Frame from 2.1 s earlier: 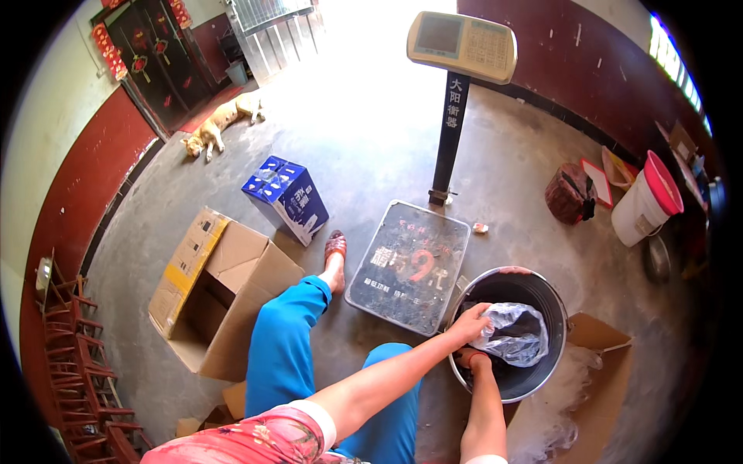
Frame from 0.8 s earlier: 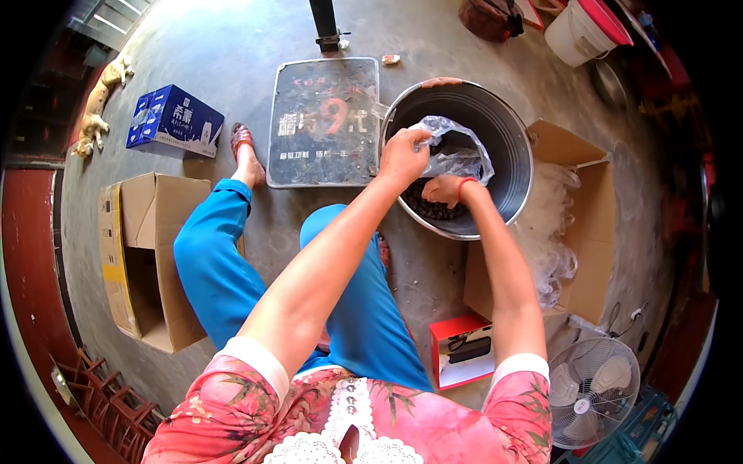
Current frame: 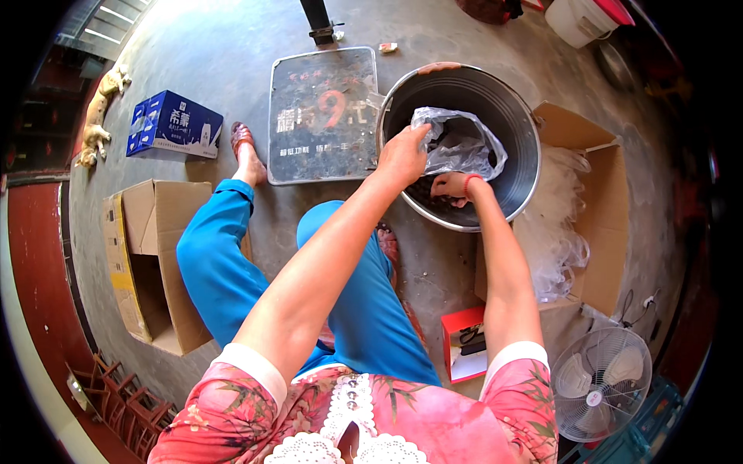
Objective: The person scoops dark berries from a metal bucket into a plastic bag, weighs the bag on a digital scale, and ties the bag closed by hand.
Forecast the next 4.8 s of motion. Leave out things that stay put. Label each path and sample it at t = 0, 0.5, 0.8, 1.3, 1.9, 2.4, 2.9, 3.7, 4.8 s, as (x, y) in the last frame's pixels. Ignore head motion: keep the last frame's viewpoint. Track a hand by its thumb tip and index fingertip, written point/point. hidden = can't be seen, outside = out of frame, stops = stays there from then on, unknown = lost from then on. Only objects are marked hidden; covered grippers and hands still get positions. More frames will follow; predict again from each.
clear plastic bag: (462, 143) (456, 125) (443, 127) (446, 129) (449, 130) (448, 124) (448, 128) (448, 128) (442, 133)
handful of dark berries: (445, 198) (443, 134) hidden hidden hidden hidden hidden hidden hidden
left hand: (421, 152)/(426, 127) (427, 165)/(425, 117) (417, 146)/(415, 115) stops
right hand: (434, 194)/(434, 196) (444, 119)/(439, 116) (431, 181)/(427, 188) (412, 188)/(410, 178) (439, 178)/(438, 181) (432, 127)/(428, 125) (438, 185)/(436, 171) (439, 192)/(437, 193) (417, 186)/(420, 171)

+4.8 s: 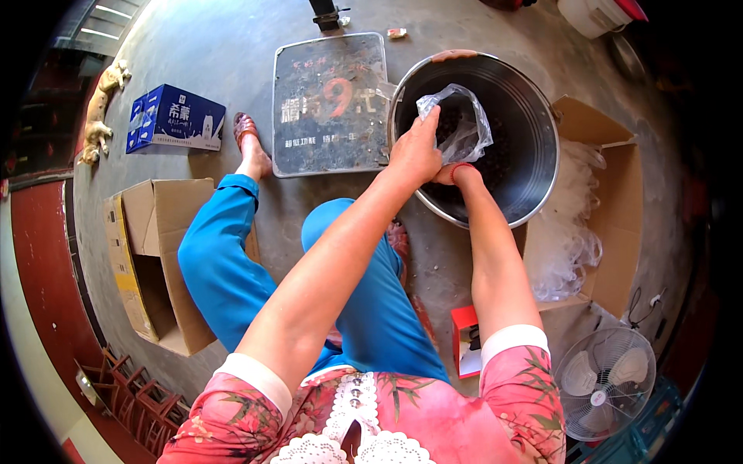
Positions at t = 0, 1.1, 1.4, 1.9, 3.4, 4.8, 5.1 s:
clear plastic bag: (459, 125) (477, 130) (496, 120) (374, 7) (309, 112) stops
left hand: (434, 151)/(433, 107) (458, 147)/(458, 107) (462, 129)/(463, 91) (279, 31)/outside (274, 114)/(276, 91) (273, 112)/(265, 97) (271, 110)/(263, 101)
right hand: (430, 178)/(433, 161) (500, 139)/(499, 140) (564, 98)/(557, 96) unknown

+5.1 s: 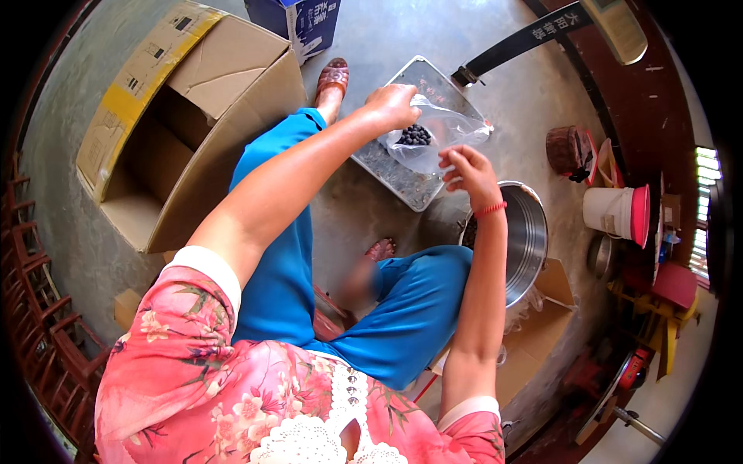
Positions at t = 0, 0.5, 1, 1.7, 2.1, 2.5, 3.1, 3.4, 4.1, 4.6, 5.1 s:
clear plastic bag: (428, 135) (424, 131) (420, 136) (426, 134) (427, 133) (426, 133) (427, 137) (430, 144) (404, 141) (408, 148) (408, 149)
left hand: (417, 110)/(411, 93) (382, 70)/(368, 65) (394, 108)/(379, 86) (409, 122)/(383, 114) (404, 126)/(388, 119) (407, 122)/(387, 117) (434, 110)/(433, 108) (437, 138)/(454, 112) (444, 152)/(435, 150) (437, 143)/(441, 144) (434, 154)/(435, 152)
right hand: (452, 155)/(443, 156) (466, 197)/(462, 197) (483, 173)/(483, 169) (456, 157)/(480, 147) (446, 160)/(469, 147) (444, 164)/(448, 158) (480, 154)/(488, 151) (463, 154)/(470, 146) (443, 156)/(444, 148) (439, 161)/(440, 158) (437, 168)/(436, 161)

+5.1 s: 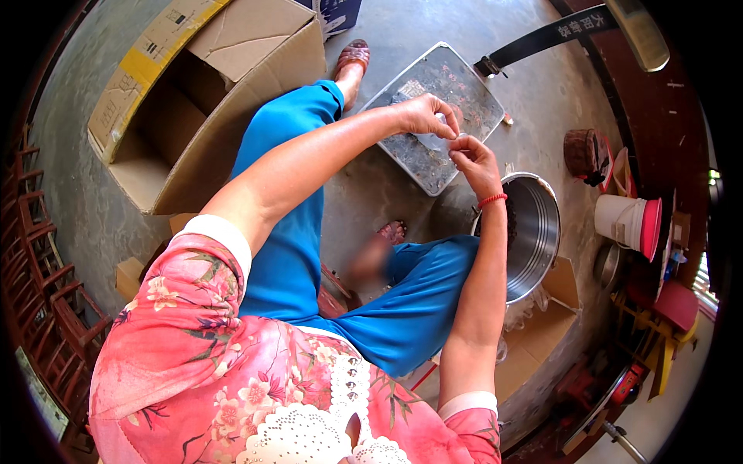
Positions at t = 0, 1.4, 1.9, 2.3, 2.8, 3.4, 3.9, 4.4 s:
clear plastic bag: (427, 132) (434, 126) (421, 117) (438, 126) (432, 147) (446, 131) (488, 135) (498, 133)
left hand: (454, 138)/(454, 136) (461, 135)/(466, 125) (460, 145)/(464, 137) (425, 121)/(432, 90) (419, 172)/(429, 131) (454, 142)/(452, 145) (497, 158)/(498, 141) (447, 174)/(449, 121)
right hand: (455, 153)/(454, 146) (477, 138)/(480, 133) (450, 148)/(459, 131) (468, 137)/(467, 131) (464, 134)/(458, 126) (439, 176)/(451, 149) (439, 148)/(443, 131) (453, 141)/(448, 137)

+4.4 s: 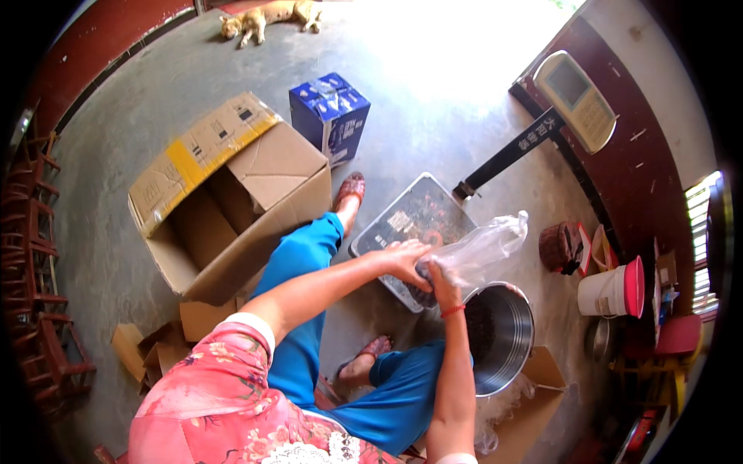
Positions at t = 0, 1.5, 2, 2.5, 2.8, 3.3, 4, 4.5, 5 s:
clear plastic bag: (469, 253) (439, 264) (442, 273) (439, 271) (439, 268) (424, 273) (439, 261) (416, 291) (427, 281)
left hand: (427, 292)/(429, 247) (406, 280)/(410, 275) (413, 278)/(415, 277) (405, 273)/(410, 271) (401, 270)/(402, 269) (396, 274)/(399, 271) (416, 280)/(415, 276) (418, 284)/(418, 276) (435, 276)/(438, 271)
right hand: (432, 264)/(429, 261) (479, 262)/(482, 256) (489, 265)/(491, 263) (487, 261)/(484, 260) (490, 268)/(508, 254) (429, 278)/(442, 243) (448, 262)/(451, 243) (429, 285)/(430, 280) (454, 266)/(455, 253)

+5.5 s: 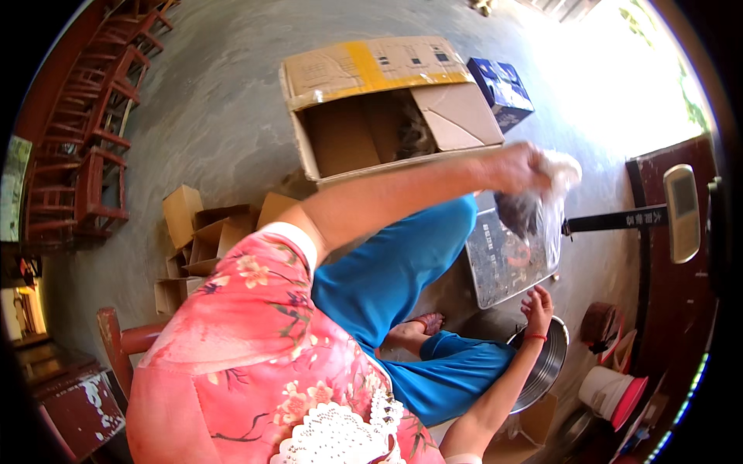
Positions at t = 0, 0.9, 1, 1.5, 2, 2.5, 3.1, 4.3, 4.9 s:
clear plastic bag: (536, 203) (429, 132) (434, 136) hidden hidden hidden hidden hidden hidden
left hand: (551, 193)/(557, 188) (427, 152)/(417, 146) (423, 154)/(415, 146) (432, 156)/(426, 156) (433, 114)/(416, 115) outside outside (466, 447)/(473, 452) (454, 412)/(457, 414)
right hand: (535, 294)/(535, 288) (543, 326)/(545, 317) (544, 327)/(546, 318) (536, 333)/(537, 328) (520, 325)/(521, 317) (523, 323)/(525, 317) (514, 324)/(516, 318) (540, 357)/(544, 353) (420, 419)/(425, 418)

